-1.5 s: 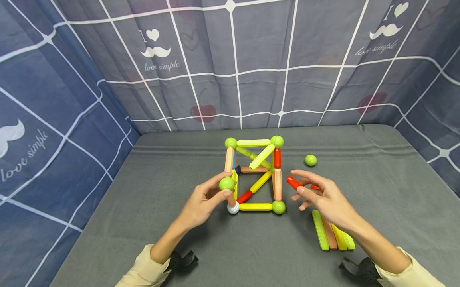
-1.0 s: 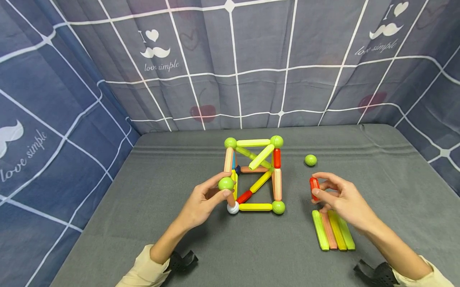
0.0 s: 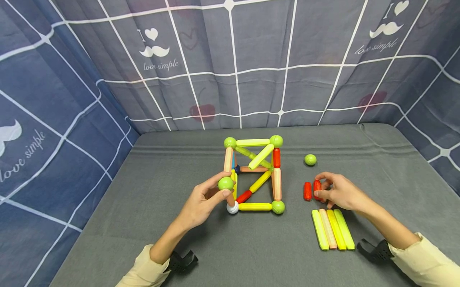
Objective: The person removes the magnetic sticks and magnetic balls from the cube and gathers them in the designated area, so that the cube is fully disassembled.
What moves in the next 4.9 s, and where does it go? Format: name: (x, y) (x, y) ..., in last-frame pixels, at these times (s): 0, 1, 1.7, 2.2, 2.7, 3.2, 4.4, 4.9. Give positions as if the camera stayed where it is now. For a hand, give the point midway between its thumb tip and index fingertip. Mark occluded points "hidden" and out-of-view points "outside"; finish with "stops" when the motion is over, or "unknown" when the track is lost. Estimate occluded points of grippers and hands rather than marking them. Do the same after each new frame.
short red magnetic stick: (318, 190) (308, 189) stops
long lime green magnetic stick: (262, 156) (262, 156) (262, 156) (262, 156) (262, 156) (260, 156) (274, 173) (302, 200)
right hand: (315, 189) (299, 190) (304, 191) (306, 190) (290, 170) (259, 151) (268, 165) (295, 192)

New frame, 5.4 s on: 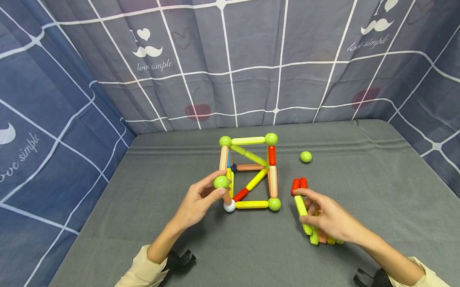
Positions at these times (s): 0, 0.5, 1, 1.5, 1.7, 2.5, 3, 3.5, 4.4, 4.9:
long lime green magnetic stick: (303, 215) (304, 220) (307, 222) stops
right hand: (295, 210) (298, 212) (300, 213) (303, 214) (303, 215) (301, 208) (276, 162) (267, 156) stops

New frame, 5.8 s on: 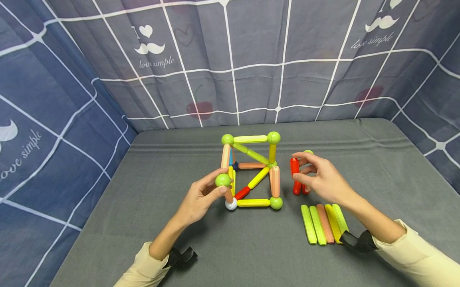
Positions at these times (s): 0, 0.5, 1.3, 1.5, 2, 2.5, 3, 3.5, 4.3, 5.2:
short red magnetic stick: (295, 167) (315, 179) (313, 186) (312, 186) (312, 184) stops
long peach magnetic stick: (275, 182) (275, 182) (275, 182) (275, 182) (275, 182) (272, 183) (271, 184) (273, 182) (274, 180) (316, 192)
right hand: (292, 167) (312, 179) (311, 185) (312, 183) (293, 181) (269, 187) (270, 188) (270, 186) (273, 183) (312, 184)

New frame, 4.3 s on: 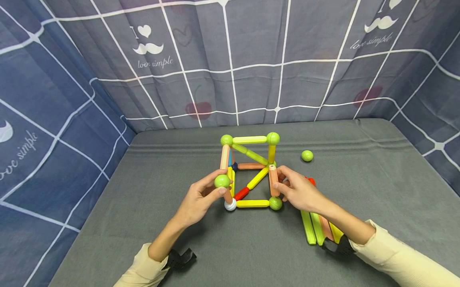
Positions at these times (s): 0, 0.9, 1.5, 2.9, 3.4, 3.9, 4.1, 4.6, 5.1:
magnetic stick cube: (252, 172) (252, 172) (252, 172) (251, 173) (251, 173) (247, 175) (241, 183) (237, 185) (235, 185)
long peach magnetic stick: (274, 181) (316, 193) (346, 214) (342, 208) stops
green magnetic ball: (222, 183) (222, 183) (222, 183) (223, 182) (223, 182) (231, 194) (244, 207) (248, 209) (240, 210)
long peach magnetic stick: (228, 197) (228, 197) (228, 197) (228, 197) (228, 197) (235, 209) (247, 219) (250, 222) hidden
left hand: (224, 182) (224, 182) (224, 182) (225, 182) (225, 183) (232, 197) (240, 206) (211, 189) (208, 184)
right hand: (272, 184) (311, 185) (339, 204) (293, 203) (272, 205) (275, 199) (274, 191) (261, 187) (232, 212)

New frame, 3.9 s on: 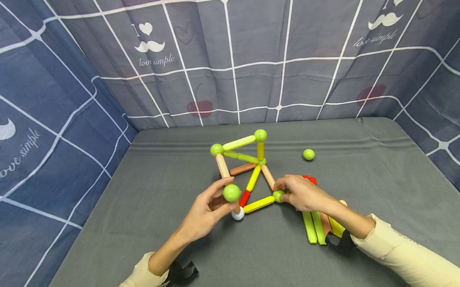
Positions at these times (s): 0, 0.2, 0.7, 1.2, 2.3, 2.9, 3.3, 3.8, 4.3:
magnetic stick cube: (248, 174) (242, 181) (238, 184) (236, 183) (249, 193) stops
green magnetic ball: (231, 193) (245, 205) (249, 208) (241, 209) (280, 189) (279, 186) (283, 184) (309, 165) (326, 153)
long peach magnetic stick: (236, 207) (248, 218) (250, 220) hidden (278, 205) stops
left hand: (233, 195) (241, 204) (212, 187) (209, 182) (226, 197) (231, 199) stops
right hand: (276, 198) (275, 190) (262, 185) (233, 211) (272, 194) (269, 192) (276, 184) (303, 166) (324, 153)

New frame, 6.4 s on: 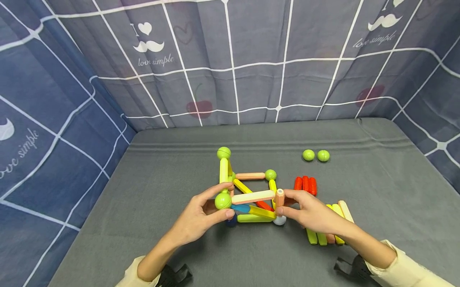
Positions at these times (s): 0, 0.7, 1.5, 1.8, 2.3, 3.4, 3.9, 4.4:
long peach magnetic stick: (280, 203) (281, 198) (296, 208) (310, 206) (348, 211) (356, 217) (354, 212) (354, 212)
right hand: (275, 212) (277, 207) (288, 202) (302, 200) (341, 203) (350, 209) (332, 205) (270, 200)

